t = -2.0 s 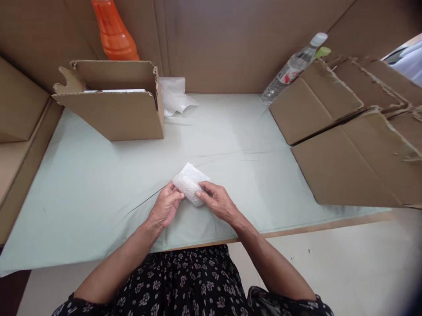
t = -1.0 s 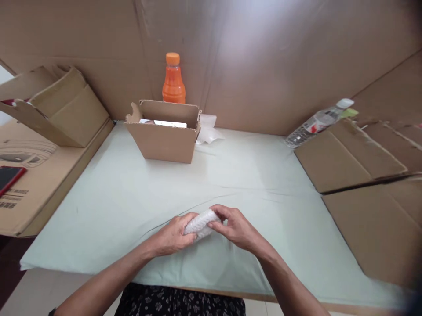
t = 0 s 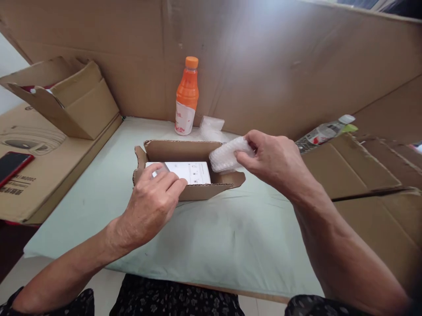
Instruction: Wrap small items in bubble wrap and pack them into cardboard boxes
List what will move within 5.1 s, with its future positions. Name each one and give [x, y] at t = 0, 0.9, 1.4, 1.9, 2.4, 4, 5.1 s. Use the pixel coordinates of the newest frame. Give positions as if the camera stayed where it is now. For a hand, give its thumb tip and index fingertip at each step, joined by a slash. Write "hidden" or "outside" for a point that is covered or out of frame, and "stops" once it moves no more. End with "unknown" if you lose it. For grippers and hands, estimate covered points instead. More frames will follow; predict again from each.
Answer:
small bubble wrap roll: [229, 155] [214, 172] [264, 180] [251, 189] [333, 206] hidden hidden
cardboard box with white carton: [188, 173] [181, 175] [232, 175] [213, 180] [308, 187] [329, 160] [329, 160]
left hand: [172, 185]/[182, 189] [145, 199]/[143, 179] [191, 189]/[186, 173] [180, 193]/[175, 183] [264, 191]/[256, 174] [198, 210]/[203, 204] [103, 214]/[50, 187]
right hand: [232, 150]/[241, 153] [241, 173]/[239, 172] [241, 197]/[246, 196] [238, 207]/[239, 196] [291, 234]/[299, 221] [263, 214]/[264, 200] [244, 212]/[244, 202]

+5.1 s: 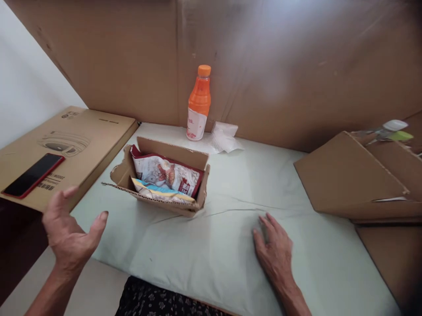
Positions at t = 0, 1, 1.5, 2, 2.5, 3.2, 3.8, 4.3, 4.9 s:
cardboard box with snack bags: [164, 180] [173, 194] [175, 202] [173, 199] [172, 199] [169, 192] [178, 158] stops
flat bubble wrap sheet: [204, 147] [204, 147] [204, 144] [243, 176] stops
long bubble wrap strip: [228, 143] [228, 143] [228, 143] [228, 143] [242, 144] [282, 201] [287, 206] [275, 198] [199, 233]
left hand: [113, 215]/[71, 188] [148, 214]/[135, 199] [147, 217]/[140, 213] [151, 219]/[142, 212] [150, 219]/[141, 215] [153, 220]/[139, 211] [157, 186]/[142, 171] [180, 219]/[178, 204] [184, 221]/[181, 202]
right hand: [256, 227]/[257, 216] [220, 219]/[215, 203] [223, 140]/[222, 140] [255, 165]/[252, 160] [260, 134]/[253, 131] [270, 216]/[267, 206] [242, 201]/[234, 181] [293, 194]/[283, 197] [217, 251]/[215, 242]

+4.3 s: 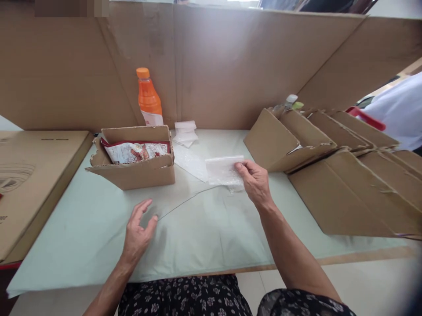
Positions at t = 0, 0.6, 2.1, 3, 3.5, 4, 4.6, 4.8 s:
cardboard box with snack bags: [135, 159] [135, 159] [135, 159] [135, 159] [150, 137] stops
long bubble wrap strip: [224, 170] [170, 218] [181, 226] [176, 224] [176, 224] [176, 229] [156, 219] [151, 209]
left hand: [154, 213]/[151, 201] [153, 212]/[152, 198] [144, 219]/[146, 207] [121, 189]/[108, 176] [135, 162]/[126, 154] [128, 228]/[127, 229] [144, 221]/[153, 208] [138, 277]/[142, 233]
right hand: [233, 163]/[230, 168] [186, 226]/[185, 220] [200, 208]/[194, 202] [177, 184]/[177, 170] [176, 158]/[176, 150] [214, 216]/[214, 218] [181, 254]/[175, 253] [175, 237]/[170, 232]

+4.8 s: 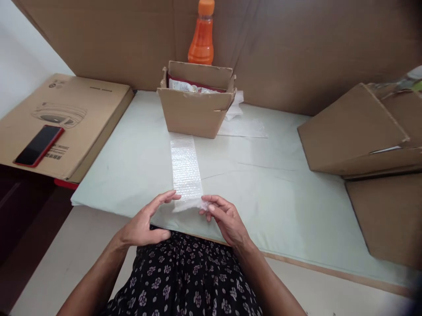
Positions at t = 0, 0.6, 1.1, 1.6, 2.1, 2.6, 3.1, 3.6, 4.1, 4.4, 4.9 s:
cardboard box with snack bags: [196, 101] [196, 101] [196, 101] [196, 101] [196, 101] [196, 101] [199, 100] [215, 152] [207, 156] [209, 151] [234, 160]
long bubble wrap strip: [187, 174] [184, 166] [184, 171] [184, 177] [182, 182] [183, 194] [227, 181] [245, 126] [192, 156] [199, 156] [229, 162]
left hand: [169, 225]/[175, 192] [175, 187]/[175, 172] [175, 188]/[176, 177] [174, 188]/[175, 177] [171, 188]/[171, 178] [180, 193]/[173, 175] [188, 100]/[195, 75] [199, 176]/[213, 176] [199, 187]/[209, 186] [162, 181]/[149, 159] [207, 184]/[199, 171]
right hand: [207, 205]/[201, 200] [198, 196]/[189, 192] [195, 196]/[190, 189] [196, 198]/[190, 191] [193, 199]/[187, 189] [189, 201]/[190, 179] [230, 185]/[229, 183] [255, 138]/[251, 138] [201, 154]/[201, 160] [287, 143]/[281, 137] [251, 194]/[253, 185]

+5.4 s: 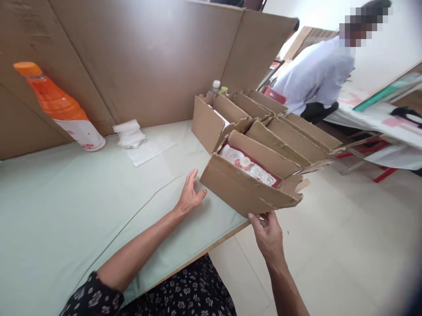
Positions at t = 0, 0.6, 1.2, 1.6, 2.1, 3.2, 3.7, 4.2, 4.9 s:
cardboard box with snack bags: [251, 176] [256, 158] stops
flat bubble wrap sheet: [152, 150] [152, 150] [152, 150] [153, 152] [138, 149] [144, 147] stops
long bubble wrap strip: hidden hidden hidden hidden hidden [207, 166] [125, 132] stops
left hand: [204, 193]/[198, 171] [219, 194]/[222, 178] [179, 205]/[184, 196] [161, 166]/[160, 159] [146, 165]/[143, 159] [208, 163]/[205, 150] [147, 154]/[140, 141] [154, 163]/[154, 158] [160, 121]/[152, 101]
right hand: [249, 212]/[255, 205] [245, 203]/[252, 192] [243, 202]/[245, 195] [243, 203]/[243, 196] [304, 178]/[299, 172] [231, 151]/[225, 145] [221, 124]/[230, 127] [225, 128]/[226, 125] [247, 102]/[245, 104]

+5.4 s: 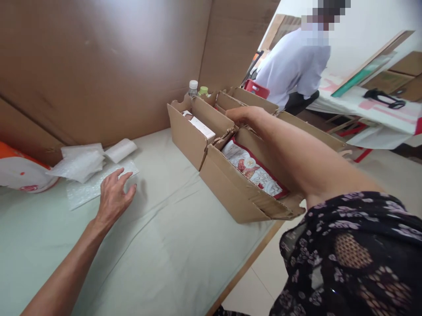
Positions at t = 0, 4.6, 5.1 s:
left hand: [133, 184]/[133, 174] [157, 186]/[157, 179] [157, 186]/[158, 179]

